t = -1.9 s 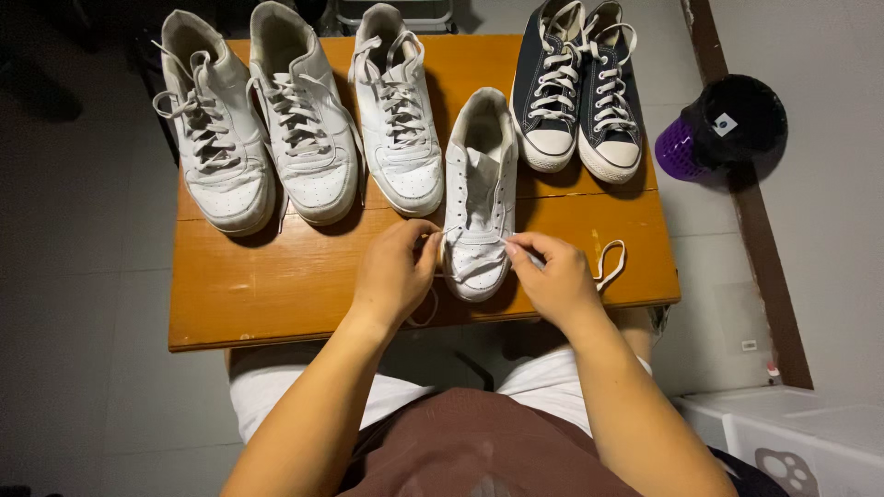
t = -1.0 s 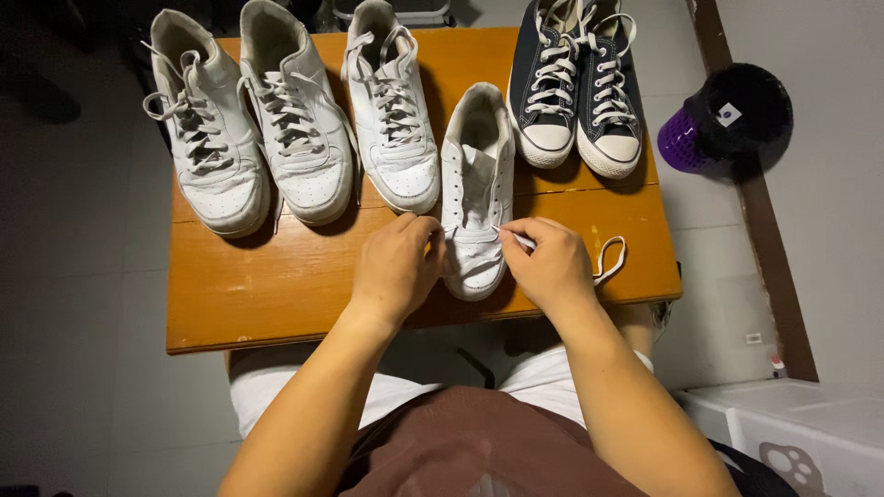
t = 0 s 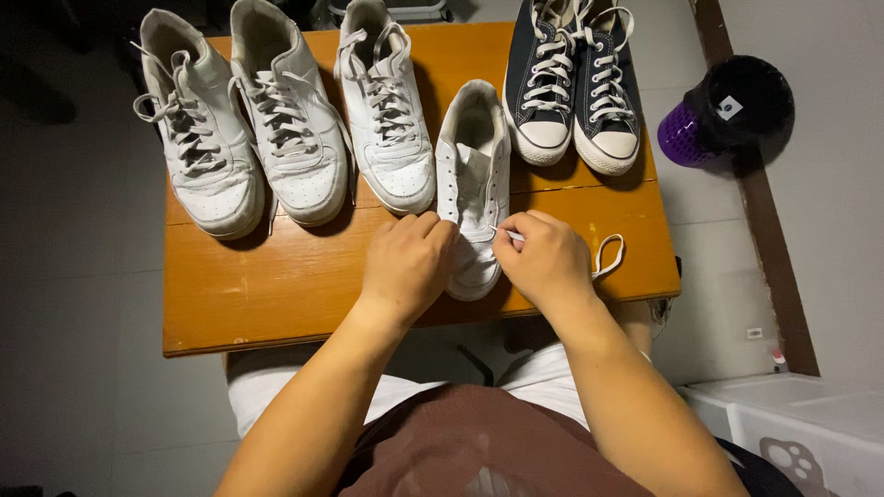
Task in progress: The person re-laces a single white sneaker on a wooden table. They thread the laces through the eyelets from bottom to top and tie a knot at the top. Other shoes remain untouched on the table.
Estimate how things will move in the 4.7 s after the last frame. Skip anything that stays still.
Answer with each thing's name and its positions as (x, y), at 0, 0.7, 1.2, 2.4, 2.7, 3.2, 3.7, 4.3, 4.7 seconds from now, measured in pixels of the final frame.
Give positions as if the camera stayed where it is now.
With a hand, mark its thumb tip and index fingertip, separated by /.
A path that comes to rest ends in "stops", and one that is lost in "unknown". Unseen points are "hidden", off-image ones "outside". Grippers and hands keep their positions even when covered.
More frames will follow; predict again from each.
white shoelace: (499, 232) (488, 230) (485, 230) (485, 232) (493, 233) (489, 233) (483, 233) stops
left hand: (451, 243)/(449, 240) (454, 231)/(445, 227) (455, 225)/(436, 213) (456, 235)/(431, 216) (457, 226)/(443, 176) (447, 184)/(450, 183) (450, 186)/(453, 190) (450, 189)/(449, 190) (452, 190)/(446, 194)
right hand: (499, 232)/(502, 231) (489, 226)/(494, 227) (489, 227)/(494, 222) (498, 148)/(506, 145) (471, 135)/(477, 132) (478, 189)/(472, 182) (486, 227)/(487, 226) (490, 225)/(498, 216) (491, 225)/(495, 215)

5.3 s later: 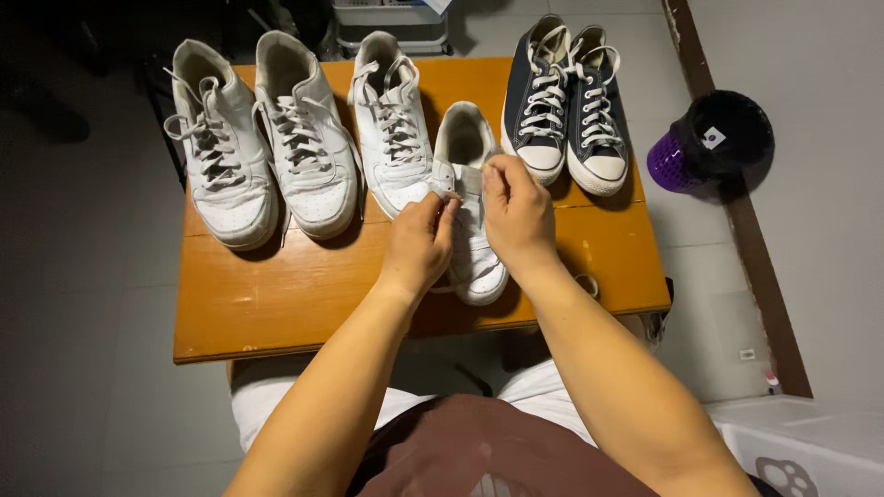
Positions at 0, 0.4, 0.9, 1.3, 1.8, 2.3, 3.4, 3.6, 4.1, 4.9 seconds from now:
white shoelace: (478, 237) (485, 220) (488, 217) (487, 215) (487, 215) (488, 215) (486, 212) (481, 218) (484, 194) (484, 205)
left hand: (455, 205)/(456, 201) (462, 202)/(455, 208) (470, 194)/(469, 183) (472, 199)/(468, 186) (473, 201)/(470, 188) (479, 197)/(476, 184) (482, 211)/(475, 180) (484, 249)/(463, 176) (481, 251)/(466, 192) (498, 182)/(480, 180)
right hand: (489, 170)/(492, 170) (486, 163)/(479, 156) (495, 175)/(493, 164) (484, 176)/(485, 170) (484, 172)/(482, 166) (482, 172)/(481, 165) (488, 211)/(485, 211) (484, 210)/(485, 216) (483, 125)/(477, 134) (490, 216)/(481, 213)

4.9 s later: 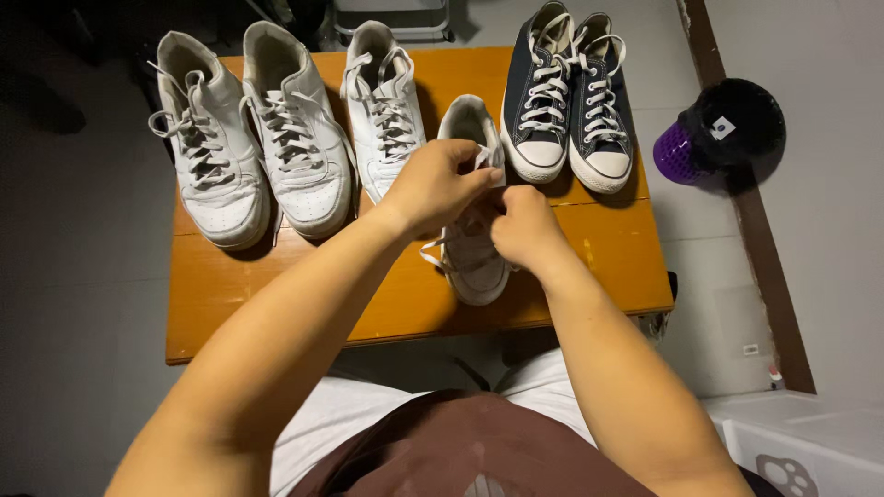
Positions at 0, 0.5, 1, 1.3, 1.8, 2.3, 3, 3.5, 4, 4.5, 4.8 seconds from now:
white shoelace: (481, 202) (466, 207) (481, 174) (477, 166) (480, 193) (477, 196) (481, 207) (486, 175) (479, 173) (478, 191) (488, 200)
left hand: (495, 178)/(476, 176) (469, 315)/(490, 281) (465, 316)/(482, 289) (463, 316)/(481, 287) (466, 315)/(484, 284) (465, 316)/(486, 285) (465, 316)/(484, 288) (464, 317)/(483, 289) (464, 317)/(485, 289) (476, 211)/(473, 190) (493, 238)/(492, 215)
right hand: (487, 213)/(478, 209) (470, 208)/(485, 221) (522, 75)/(514, 91) (500, 31)/(496, 50) (505, 160)/(513, 144) (470, 214)/(482, 227) (482, 207)/(482, 211) (499, 134)/(500, 144) (487, 129)/(487, 140) (487, 182)/(482, 182) (503, 180)/(496, 191)

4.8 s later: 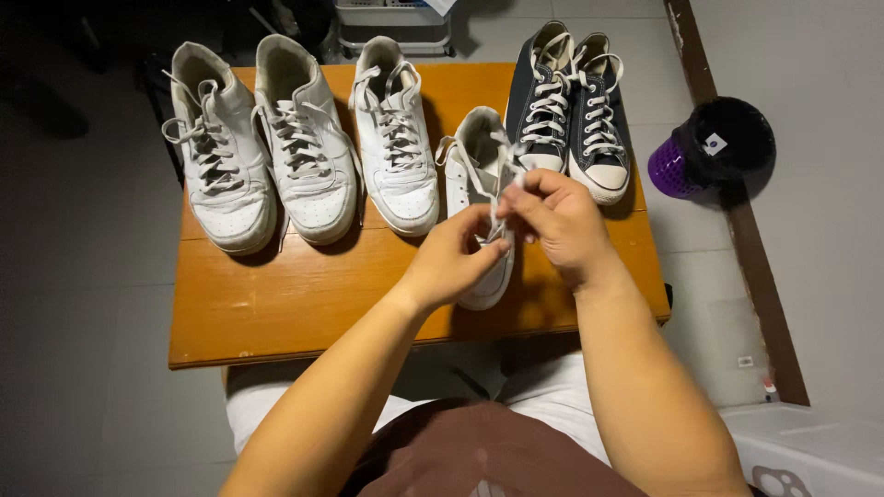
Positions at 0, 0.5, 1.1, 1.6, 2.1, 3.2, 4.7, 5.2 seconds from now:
white shoelace: (497, 208) (490, 226) (480, 240) (465, 259) (479, 249) (486, 236) (494, 219) (494, 219)
left hand: (501, 245)/(500, 222) (339, 194)/(359, 197) (390, 258)/(397, 247) (391, 269)/(394, 269) (395, 269)/(393, 230) (455, 251)/(457, 245) (478, 236)/(481, 233) (479, 228)/(482, 221)
right hand: (513, 188)/(506, 200) (648, 174)/(633, 178) (537, 216)/(534, 207) (486, 264)/(483, 265) (505, 263)/(499, 255) (509, 223)/(515, 218) (495, 218)/(506, 214) (497, 209)/(504, 208)

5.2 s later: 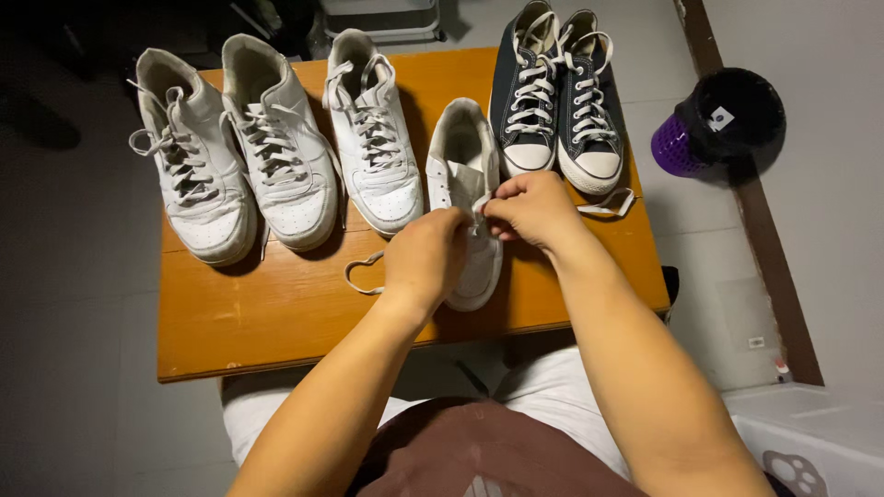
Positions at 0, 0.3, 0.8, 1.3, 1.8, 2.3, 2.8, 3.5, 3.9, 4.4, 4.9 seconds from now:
white shoelace: (478, 217) (476, 216) (478, 213) (479, 215) (482, 214) (482, 214) (490, 223) (493, 225) (488, 228) (502, 221) (491, 227)
left hand: (462, 228)/(465, 220) (460, 227)/(459, 202) (465, 227)/(459, 199) (467, 218)/(459, 202) (468, 223)/(467, 205) (476, 226)/(470, 205) (483, 239)/(471, 190) (464, 304)/(464, 269) (459, 318)/(452, 269) (463, 311)/(462, 282) (455, 315)/(471, 289)
right hand: (482, 207)/(490, 205) (485, 206)/(489, 204) (486, 206)/(490, 204) (484, 205)/(490, 204) (484, 207)/(491, 206) (483, 205)/(491, 205) (496, 222)/(501, 219) (575, 220)/(580, 212) (493, 230)/(500, 226) (562, 219)/(568, 211) (509, 226)/(510, 222)

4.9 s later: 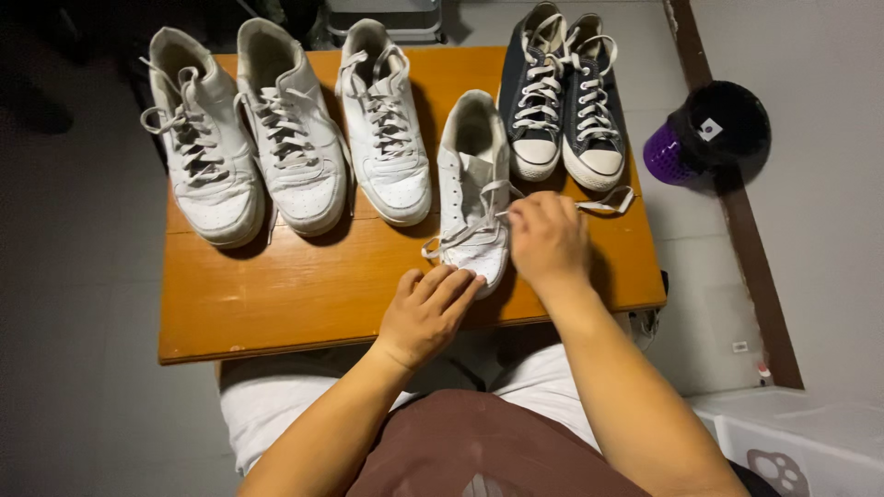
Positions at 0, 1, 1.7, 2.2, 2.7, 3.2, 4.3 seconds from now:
left hand: (462, 301)/(480, 276) (459, 301)/(478, 276) (463, 301)/(478, 276) (462, 301)/(477, 276) (462, 302)/(476, 276) (480, 226)/(472, 179) (468, 243)/(471, 230)
right hand: (516, 216)/(517, 212) (512, 221)/(517, 210) (519, 219)/(529, 206) (508, 235)/(513, 234) (534, 190)/(536, 184) (518, 200)/(516, 207) (525, 207)/(524, 229)

